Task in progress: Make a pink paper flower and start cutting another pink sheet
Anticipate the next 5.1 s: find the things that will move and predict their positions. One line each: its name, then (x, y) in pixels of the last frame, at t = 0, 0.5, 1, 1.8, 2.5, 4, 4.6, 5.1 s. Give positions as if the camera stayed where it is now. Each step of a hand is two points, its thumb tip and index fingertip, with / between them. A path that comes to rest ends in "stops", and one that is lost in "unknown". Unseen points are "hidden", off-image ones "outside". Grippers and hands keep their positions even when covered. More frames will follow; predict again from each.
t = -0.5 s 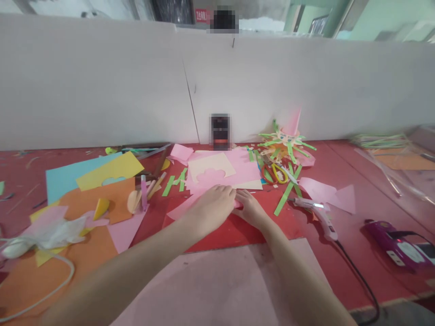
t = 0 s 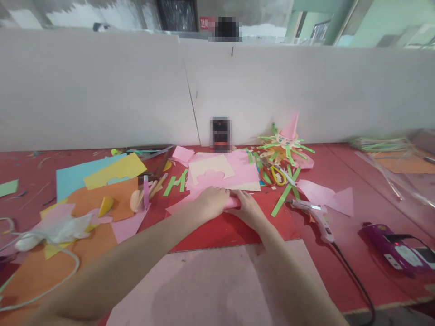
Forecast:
pink paper sheet curled into a cone: (185, 203) (210, 188) (213, 241) (230, 254) (229, 257) stops
left hand: (220, 205)/(228, 196) (219, 182)/(220, 170) (227, 211)/(232, 204) (236, 223)/(240, 220) (235, 226)/(243, 220) (233, 215)/(240, 219) (236, 217)/(242, 217) (235, 218)/(243, 217)
right hand: (227, 210)/(229, 192) (254, 189)/(258, 174) (244, 183)/(233, 184) (238, 188)/(232, 191) (241, 188)/(238, 192) (240, 188)/(234, 193) (242, 187)/(235, 190) (242, 187)/(238, 194)

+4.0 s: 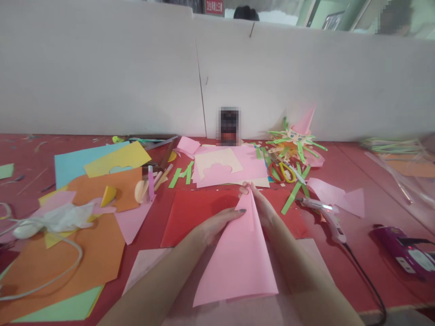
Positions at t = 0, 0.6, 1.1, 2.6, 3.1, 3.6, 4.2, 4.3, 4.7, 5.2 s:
right hand: (251, 183)/(244, 187) (253, 181)/(245, 185) (254, 182)/(249, 188) (250, 186)/(242, 189) (249, 186)/(244, 190) (246, 186)/(237, 190) stops

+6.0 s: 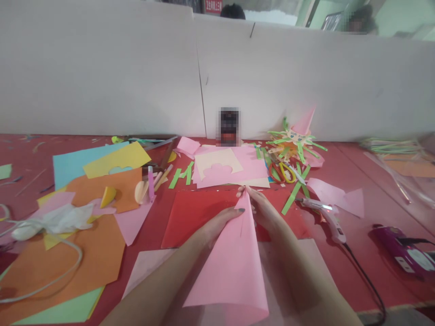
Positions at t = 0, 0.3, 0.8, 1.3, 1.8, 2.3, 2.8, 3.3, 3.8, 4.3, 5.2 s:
pink paper sheet curled into a cone: (234, 263) (237, 263) (238, 264) (237, 266) (239, 266) (239, 266) (228, 269) stops
left hand: (244, 209)/(252, 211) (245, 211)/(253, 212) (246, 211)/(253, 212) (248, 214)/(253, 218) (249, 216)/(252, 215) (250, 219)/(252, 217) (247, 217)/(256, 211) (245, 217)/(255, 213) (247, 213)/(257, 214) (248, 214)/(257, 214) (249, 217)/(258, 216)
right hand: (248, 187)/(239, 191) (248, 188)/(239, 192) (245, 189)/(237, 194) (244, 192)/(235, 197) (244, 193)/(240, 206) (245, 193)/(238, 200) (249, 189)/(243, 197) (249, 190)/(243, 198) stops

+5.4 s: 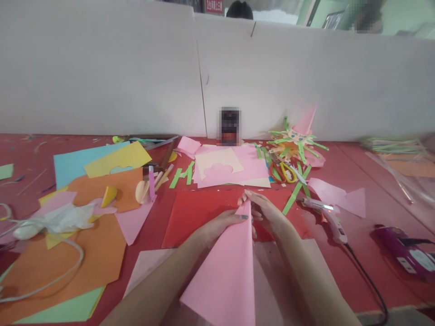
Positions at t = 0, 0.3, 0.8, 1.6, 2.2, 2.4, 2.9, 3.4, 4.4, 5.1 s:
pink paper sheet curled into a cone: (227, 270) (224, 270) (224, 271) (233, 269) (227, 268) (226, 268) (233, 263) (242, 219) (242, 225) (244, 230)
left hand: (248, 217)/(257, 219) (245, 216)/(252, 223) (245, 211)/(250, 221) (250, 216)/(256, 216) (246, 214)/(251, 219) (246, 210)/(252, 218) (253, 209)/(256, 215) (250, 179)/(250, 181) (245, 167)/(253, 173) (252, 174)/(245, 179)
right hand: (248, 191)/(244, 201) (248, 192)/(245, 203) (247, 192)/(244, 202) (243, 197)/(236, 198) (246, 192)/(243, 203) (246, 191)/(243, 200) (250, 188)/(242, 193) (255, 185)/(246, 186) (242, 199)/(238, 197) (242, 198)/(238, 194)

